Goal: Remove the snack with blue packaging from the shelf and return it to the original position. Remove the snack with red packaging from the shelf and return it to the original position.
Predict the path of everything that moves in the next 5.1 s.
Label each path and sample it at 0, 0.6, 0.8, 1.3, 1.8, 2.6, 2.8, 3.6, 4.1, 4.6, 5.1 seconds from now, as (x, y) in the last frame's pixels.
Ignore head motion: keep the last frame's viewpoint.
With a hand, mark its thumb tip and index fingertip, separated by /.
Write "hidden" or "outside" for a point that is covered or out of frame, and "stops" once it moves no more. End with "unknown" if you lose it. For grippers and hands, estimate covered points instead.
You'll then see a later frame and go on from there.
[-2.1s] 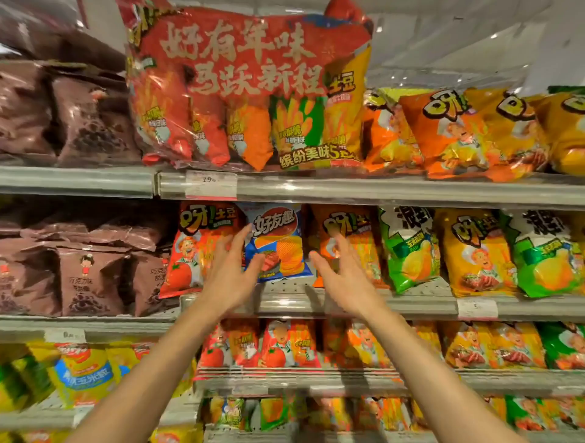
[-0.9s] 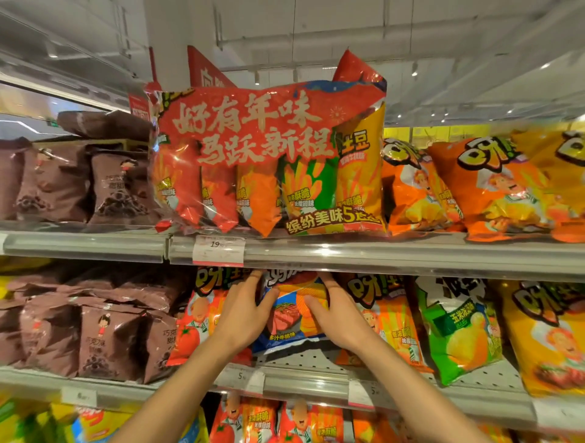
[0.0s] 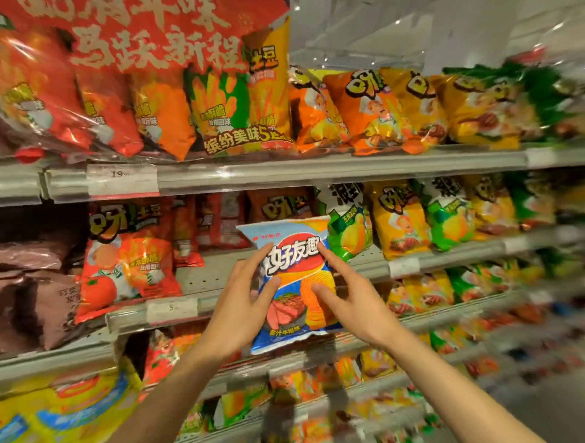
blue chip bag: (291, 283) (503, 288) (570, 286) outside outside outside outside outside (581, 197) outside outside
left hand: (278, 277)/(272, 242) (527, 278)/(519, 244) outside outside outside outside outside outside outside outside outside
right hand: (314, 282)/(319, 242) (566, 290)/(562, 250) outside outside outside outside outside outside outside outside outside

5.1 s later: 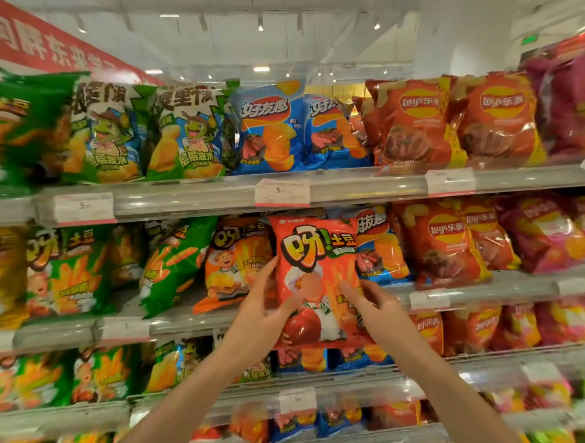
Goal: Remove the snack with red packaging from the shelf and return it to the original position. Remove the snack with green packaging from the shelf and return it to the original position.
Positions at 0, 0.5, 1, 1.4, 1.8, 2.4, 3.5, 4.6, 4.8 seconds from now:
red tomato fries bag: (315, 281) (114, 335) outside outside outside outside outside outside outside
left hand: (307, 291)/(279, 251) (97, 348)/(94, 290) outside outside outside outside outside outside outside
right hand: (344, 281)/(346, 278) (170, 322)/(203, 303) outside outside outside outside outside outside outside

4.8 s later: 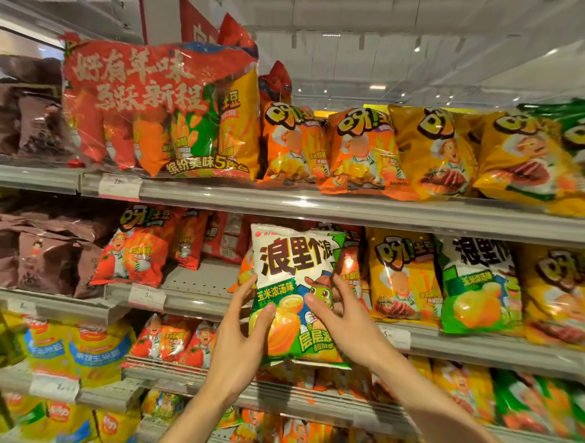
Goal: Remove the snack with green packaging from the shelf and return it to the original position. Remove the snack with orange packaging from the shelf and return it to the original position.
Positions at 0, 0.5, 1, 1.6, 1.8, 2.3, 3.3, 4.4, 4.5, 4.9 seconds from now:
green and white corn chip bag: (294, 294) (436, 312) outside outside outside outside outside outside outside outside
left hand: (273, 304)/(258, 274) (458, 336)/(430, 294) outside outside outside outside outside outside outside outside
right hand: (305, 298)/(322, 272) (508, 330)/(495, 292) outside outside outside outside outside outside outside outside

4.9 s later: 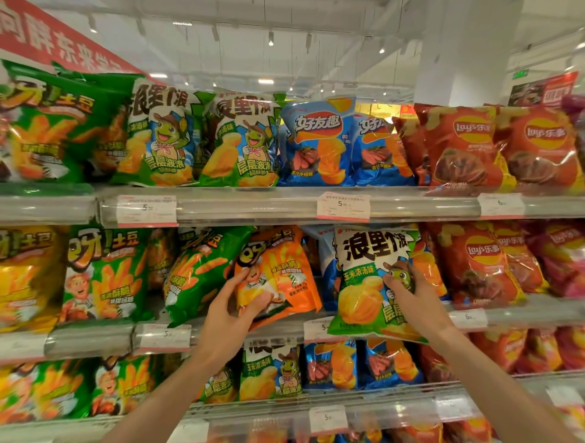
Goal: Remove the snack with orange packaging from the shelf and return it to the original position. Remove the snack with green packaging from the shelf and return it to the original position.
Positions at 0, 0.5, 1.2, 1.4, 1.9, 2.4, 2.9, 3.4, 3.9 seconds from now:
green and white corn chip bag: (377, 281) (375, 283) (309, 270) (279, 269) (273, 269) (280, 272) stops
orange fries bag: (276, 276) (298, 283) (205, 287) (182, 287) (186, 287) (202, 297) (169, 316) outside outside
left hand: (266, 296)/(251, 269) (290, 312)/(276, 272) (198, 322)/(185, 275) (176, 322)/(160, 270) (174, 321)/(159, 274) (171, 321)/(153, 274) (121, 321)/(116, 298) outside outside
right hand: (384, 273)/(399, 263) (379, 273)/(391, 262) (318, 258)/(331, 244) (284, 258)/(301, 245) (267, 266)/(281, 245) (218, 292)/(222, 284) (190, 312)/(191, 304) outside outside

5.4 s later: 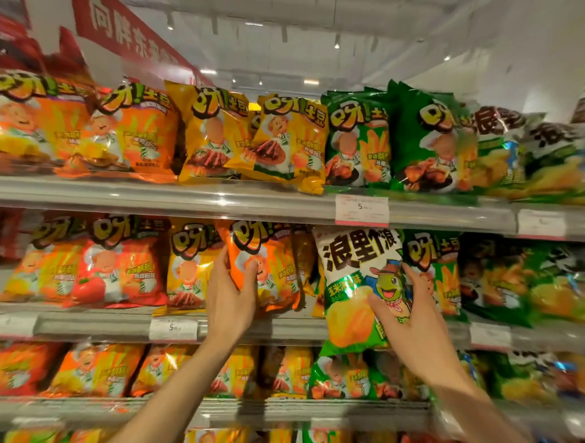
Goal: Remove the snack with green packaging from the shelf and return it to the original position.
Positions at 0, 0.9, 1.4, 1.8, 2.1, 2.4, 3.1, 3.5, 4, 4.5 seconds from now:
green and white corn chip bag: (363, 288) (376, 313) (532, 304) (524, 294) (508, 294) (507, 296) (519, 278) (523, 279) (516, 270) (516, 270)
green fries bag: (494, 279) (494, 279) (494, 279) (494, 279) (526, 273) (536, 274) outside outside outside (473, 325)
left hand: (254, 260)/(227, 244) (370, 325)/(341, 271) (538, 318)/(489, 270) (522, 304)/(480, 266) (500, 306)/(473, 270) (500, 306)/(473, 269) (521, 282)/(487, 253) (526, 284)/(485, 256) outside/(572, 274) (479, 335)/(448, 286)
right hand: (372, 295)/(405, 259) (397, 319)/(416, 288) (554, 314)/(546, 281) (547, 286)/(546, 279) (507, 289)/(539, 268) (540, 276)/(550, 257) outside outside outside (535, 361)/(515, 315)

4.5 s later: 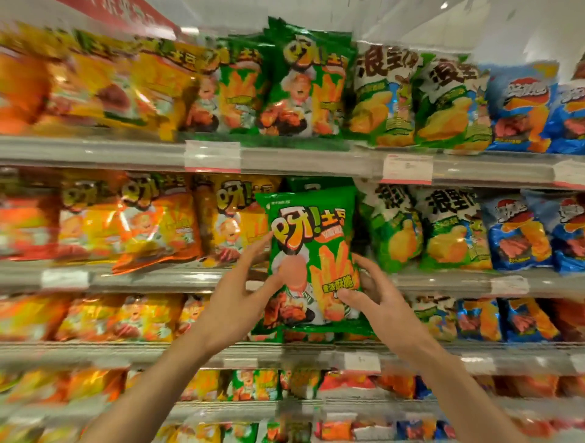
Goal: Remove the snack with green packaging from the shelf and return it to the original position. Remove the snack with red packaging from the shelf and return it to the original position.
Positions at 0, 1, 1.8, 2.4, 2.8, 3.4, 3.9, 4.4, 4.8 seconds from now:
red tomato fries bag: (25, 219) (25, 219) (25, 219) (25, 219) (20, 220) (51, 225) (5, 221) outside outside
green fries bag: (311, 263) outside outside outside outside stops
left hand: (288, 267)/(275, 225) outside outside outside outside outside outside outside outside
right hand: (340, 291)/(347, 253) outside outside outside outside outside/(44, 196) outside/(4, 181) outside outside

